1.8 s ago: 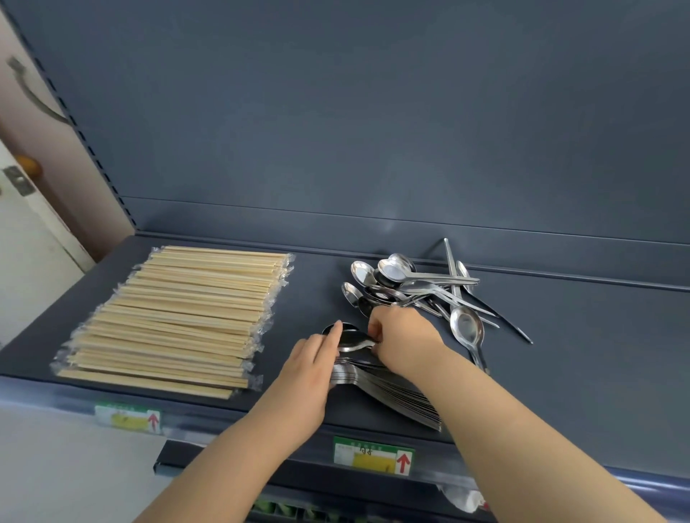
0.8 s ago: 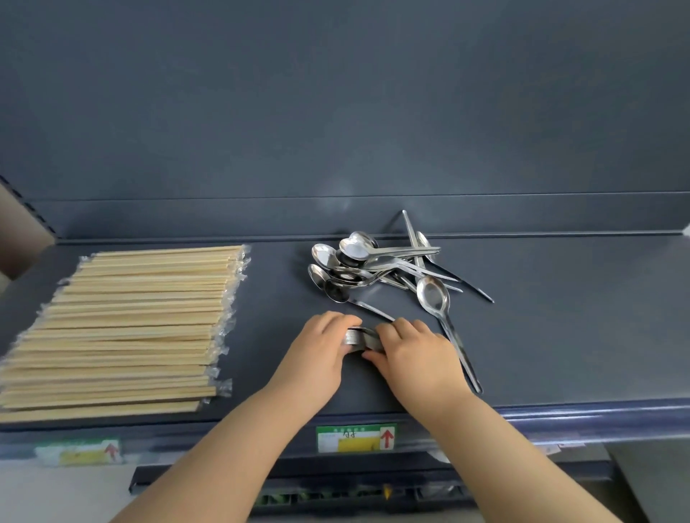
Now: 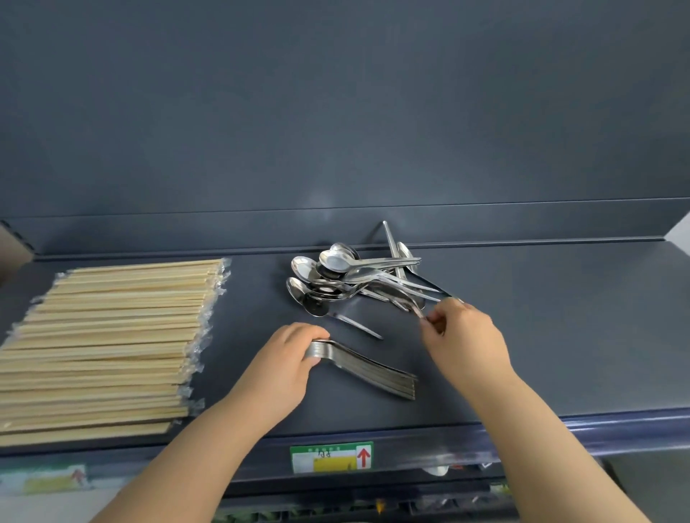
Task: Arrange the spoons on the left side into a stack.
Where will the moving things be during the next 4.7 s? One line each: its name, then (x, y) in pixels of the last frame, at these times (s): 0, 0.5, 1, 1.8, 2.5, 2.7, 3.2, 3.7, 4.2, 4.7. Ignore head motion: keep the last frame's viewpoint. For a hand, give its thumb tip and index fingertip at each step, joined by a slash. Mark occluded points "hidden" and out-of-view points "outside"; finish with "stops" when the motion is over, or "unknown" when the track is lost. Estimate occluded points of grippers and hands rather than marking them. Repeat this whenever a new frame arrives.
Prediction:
large stack of nested steel spoons: (347, 361) (330, 368) (334, 366) (331, 364) (337, 369) (342, 374) (344, 381) stops
steel spoon: (414, 307) (322, 348) hidden hidden hidden hidden hidden hidden hidden hidden
steel spoon: (329, 313) (329, 313) (314, 318) hidden hidden hidden hidden hidden hidden hidden
small bunch of steel spoons: (350, 273) (350, 273) (350, 273) (350, 273) (350, 273) (350, 273) (350, 273) (356, 280) (348, 276) (333, 247)
left hand: (315, 349)/(327, 327) (297, 383)/(303, 346) (302, 363)/(309, 326) (304, 360)/(309, 329) (313, 365)/(318, 321) (326, 364)/(328, 318) (334, 338)/(340, 302) (331, 246)/(322, 255) (320, 252)/(332, 241) (301, 229)/(308, 228)
right hand: (426, 313)/(432, 319) (338, 346)/(343, 342) (358, 334)/(358, 330) (338, 383)/(340, 352) (345, 390)/(344, 343) (341, 383)/(338, 339) (397, 282)/(396, 276) (381, 261)/(376, 255) (364, 252)/(366, 252) (346, 246)/(347, 250)

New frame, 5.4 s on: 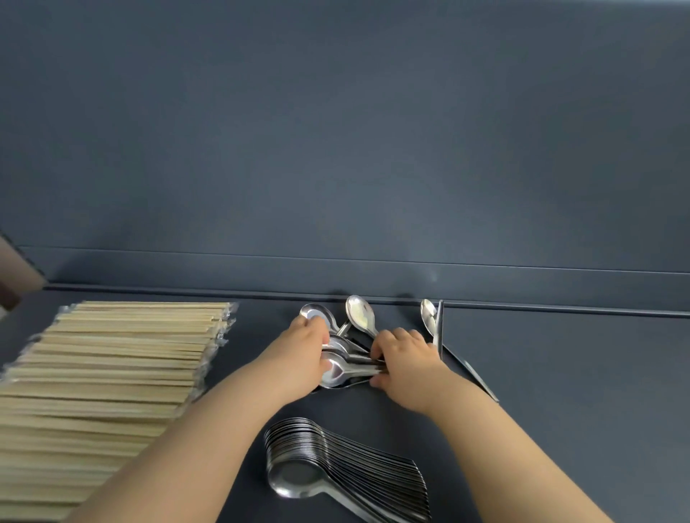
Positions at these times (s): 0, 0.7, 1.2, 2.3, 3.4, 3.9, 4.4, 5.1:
small bunch of steel spoons: (350, 363) (356, 349) (352, 361) (401, 339) (425, 299) (358, 305) (421, 325) (422, 347)
steel spoon: (364, 320) (364, 320) (364, 320) (364, 320) (364, 320) (364, 320) (364, 320) (386, 356)
left hand: (331, 353)/(328, 336) (335, 349)/(340, 326) (333, 363)/(341, 337) (363, 343)/(374, 317) (413, 292)/(401, 268) (347, 279)/(353, 279) (381, 277)/(388, 281) (386, 323)/(378, 304)
right hand: (369, 370)/(372, 344) (393, 379)/(389, 357) (362, 372)/(368, 348) (426, 352)/(441, 371) (443, 314)/(450, 326) (375, 318)/(406, 314) (423, 341)/(420, 364) (433, 360)/(437, 373)

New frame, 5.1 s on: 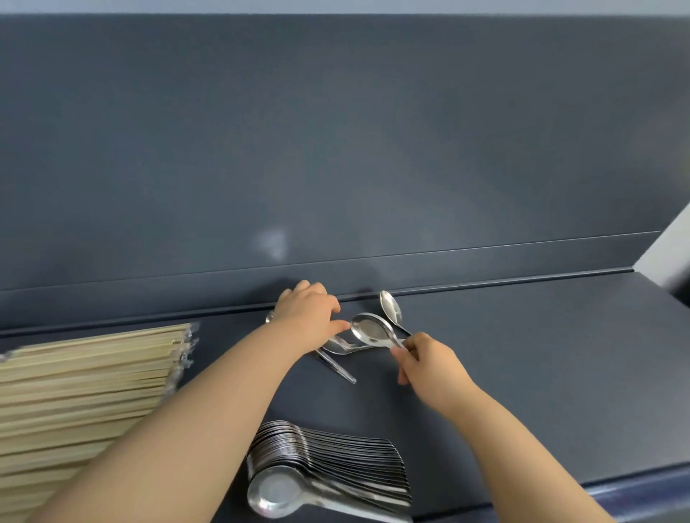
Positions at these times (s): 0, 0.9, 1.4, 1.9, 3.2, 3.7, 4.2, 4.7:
small bunch of steel spoons: (385, 334) (370, 324) (431, 326) (425, 319) (358, 346) (354, 347) stops
steel spoon: (395, 314) (395, 314) (408, 315) (414, 330) hidden hidden hidden hidden
left hand: (349, 318)/(340, 302) (353, 310)/(359, 303) (394, 268)/(400, 287) (366, 316)/(377, 305) (334, 345)/(348, 321) (340, 350)/(347, 329) (334, 354)/(343, 328) (331, 351)/(344, 330)
right hand: (395, 344)/(401, 356) (382, 332)/(390, 338) (442, 334)/(450, 354) (441, 323)/(448, 344) (372, 379)/(378, 343) (374, 374)/(377, 338) (371, 370)/(381, 339) (382, 373)/(387, 367)

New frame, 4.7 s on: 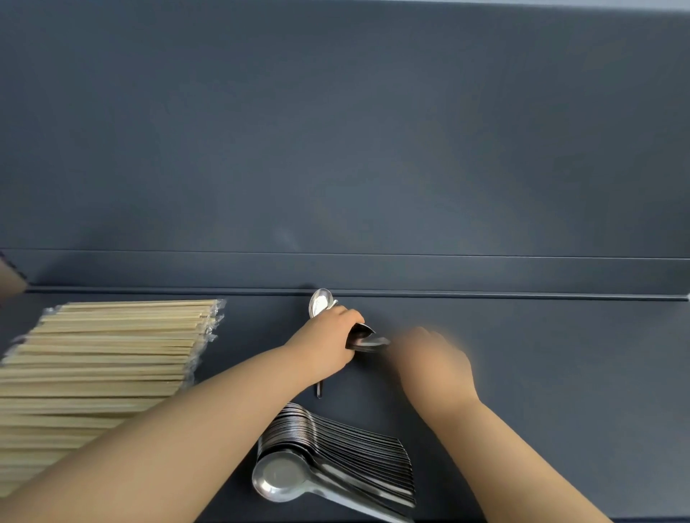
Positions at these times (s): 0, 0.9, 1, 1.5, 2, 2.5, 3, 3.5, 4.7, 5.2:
large stack of nested steel spoons: (332, 457) (332, 457) (332, 457) (332, 457) (332, 457) (332, 457) (332, 457) (332, 457) (332, 457) (318, 433)
small bunch of steel spoons: (369, 341) (377, 338) (377, 340) (378, 345) (376, 344) (363, 296) (327, 289) (342, 313) (313, 364) hidden
steel spoon: (320, 303) (320, 303) (320, 303) (320, 303) (323, 341) (368, 328) hidden hidden hidden hidden
left hand: (349, 343)/(364, 324) (347, 332)/(362, 297) (345, 332)/(360, 305) (364, 341)/(364, 325) (323, 301)/(322, 304) (326, 273)/(350, 270) (315, 284)/(318, 274) (286, 313)/(294, 318) (299, 363)/(297, 355) (295, 434)/(293, 371)
right hand: (398, 372)/(404, 367) (388, 372)/(389, 341) (385, 353)/(386, 324) (385, 350)/(394, 341) (391, 350)/(401, 354) (375, 311)/(378, 324) (331, 307)/(330, 312) (351, 327)/(356, 345) (323, 370)/(328, 357) (319, 470)/(332, 366)

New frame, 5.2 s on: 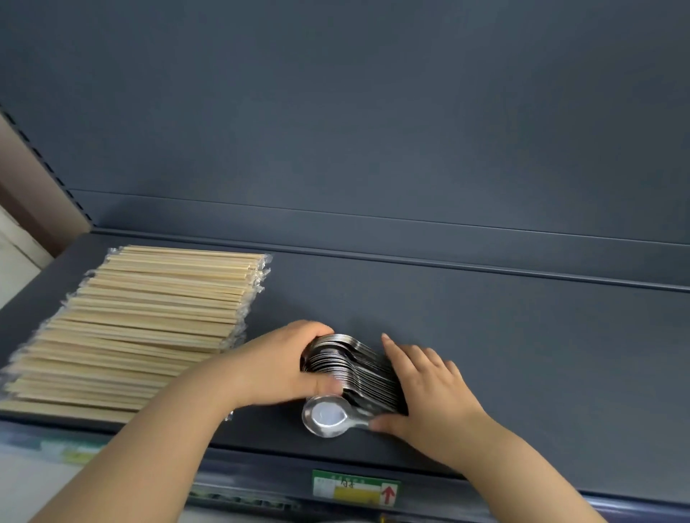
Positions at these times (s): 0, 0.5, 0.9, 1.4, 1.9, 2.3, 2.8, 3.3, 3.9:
large stack of nested steel spoons: (359, 386) (361, 357) (362, 352) (360, 345) (358, 350) (359, 353) (373, 363) stops
left hand: (342, 383)/(339, 327) (345, 370)/(335, 325) (345, 373)/(332, 339) (347, 342)/(339, 292) (346, 348)/(331, 290) (327, 356)/(317, 308) (329, 447)/(330, 391) (196, 483)/(194, 429) (16, 396)/(24, 343)
right hand: (362, 418)/(378, 325) (374, 374)/(390, 341) (373, 365)/(384, 341) (366, 360)/(385, 322) (365, 356)/(390, 335) (371, 359)/(398, 333) (342, 421)/(372, 380) (224, 515)/(278, 406) (159, 414)/(225, 376)

